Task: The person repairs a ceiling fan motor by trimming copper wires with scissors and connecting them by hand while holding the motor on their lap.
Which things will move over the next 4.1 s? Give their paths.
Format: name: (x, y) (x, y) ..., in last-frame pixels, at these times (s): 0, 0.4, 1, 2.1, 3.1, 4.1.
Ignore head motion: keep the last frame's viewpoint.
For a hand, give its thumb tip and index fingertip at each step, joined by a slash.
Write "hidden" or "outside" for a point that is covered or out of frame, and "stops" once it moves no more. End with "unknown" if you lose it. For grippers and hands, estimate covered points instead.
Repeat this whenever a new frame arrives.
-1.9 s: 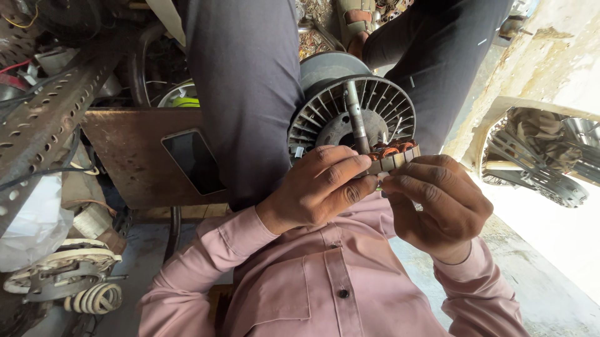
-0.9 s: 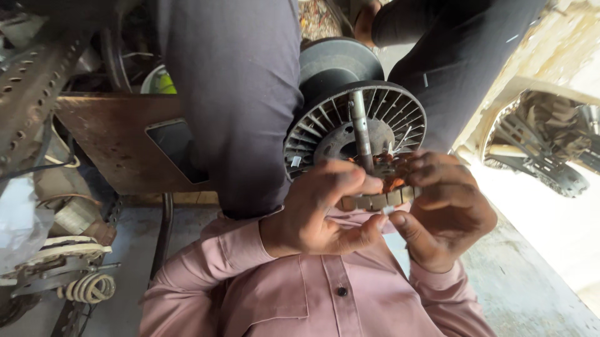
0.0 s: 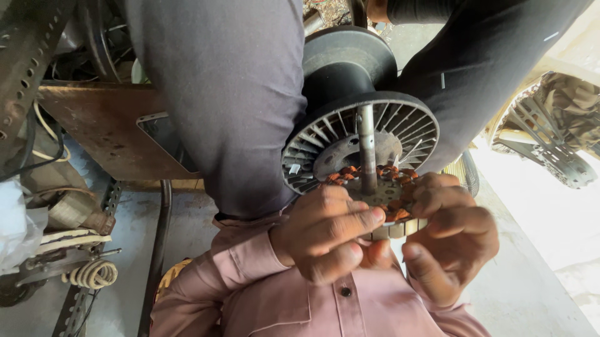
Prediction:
fan motor stator with copper windings and shaft: (375, 201) (382, 218) (384, 210) stops
small white insulation piece: hidden hidden hidden (377, 198) (385, 275) (405, 254)
left hand: (385, 239)/(351, 244) (386, 256)/(369, 257) (338, 257)/(324, 269) (345, 255)/(349, 267) (374, 264)/(375, 266) (375, 248)/(385, 247)
right hand: (407, 243)/(437, 227) (436, 232)/(462, 217) (368, 223)/(368, 216) (358, 226)/(363, 221) (391, 270)/(402, 276) (416, 261)/(424, 263)

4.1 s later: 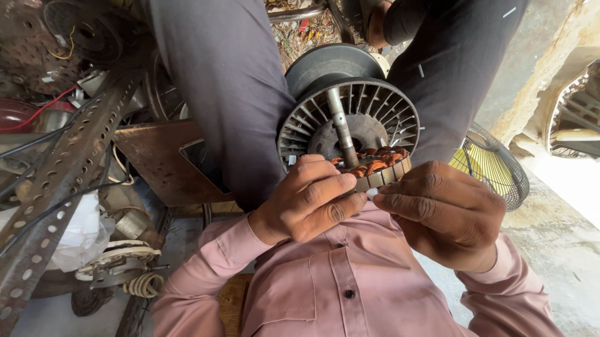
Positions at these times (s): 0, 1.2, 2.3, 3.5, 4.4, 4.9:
fan motor stator with copper windings and shaft: (364, 171) (368, 167) (363, 170) (355, 163) (356, 173) (364, 172)
left hand: (361, 204)/(364, 196) (362, 198)/(333, 176) (360, 193)/(339, 175) (367, 198)/(325, 186) (336, 200)/(297, 172) (296, 191)/(298, 179)
right hand: (388, 201)/(383, 193) (370, 202)/(381, 197) (392, 198)/(395, 185) (381, 197)/(408, 183) (423, 192)/(451, 156) (401, 227)/(406, 229)

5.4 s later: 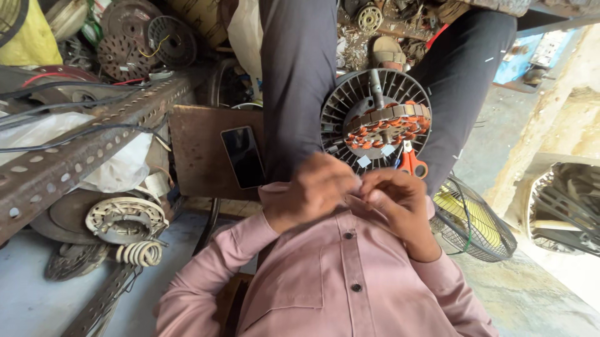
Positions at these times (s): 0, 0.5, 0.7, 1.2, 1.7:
fan motor stator with copper windings and shaft: (386, 124) (386, 124) (382, 120) (385, 135) (380, 139)
small white insulation piece: hidden (401, 172) (422, 134) (410, 121) (404, 128)
left hand: (348, 179)/(352, 175) (392, 162)/(403, 148) (394, 121)/(405, 107) (382, 137)/(387, 128) (378, 140)/(391, 132)
right hand: (372, 194)/(371, 186) (399, 173)/(408, 166) (424, 138)/(432, 138) (420, 127)/(419, 118) (423, 135)/(415, 125)

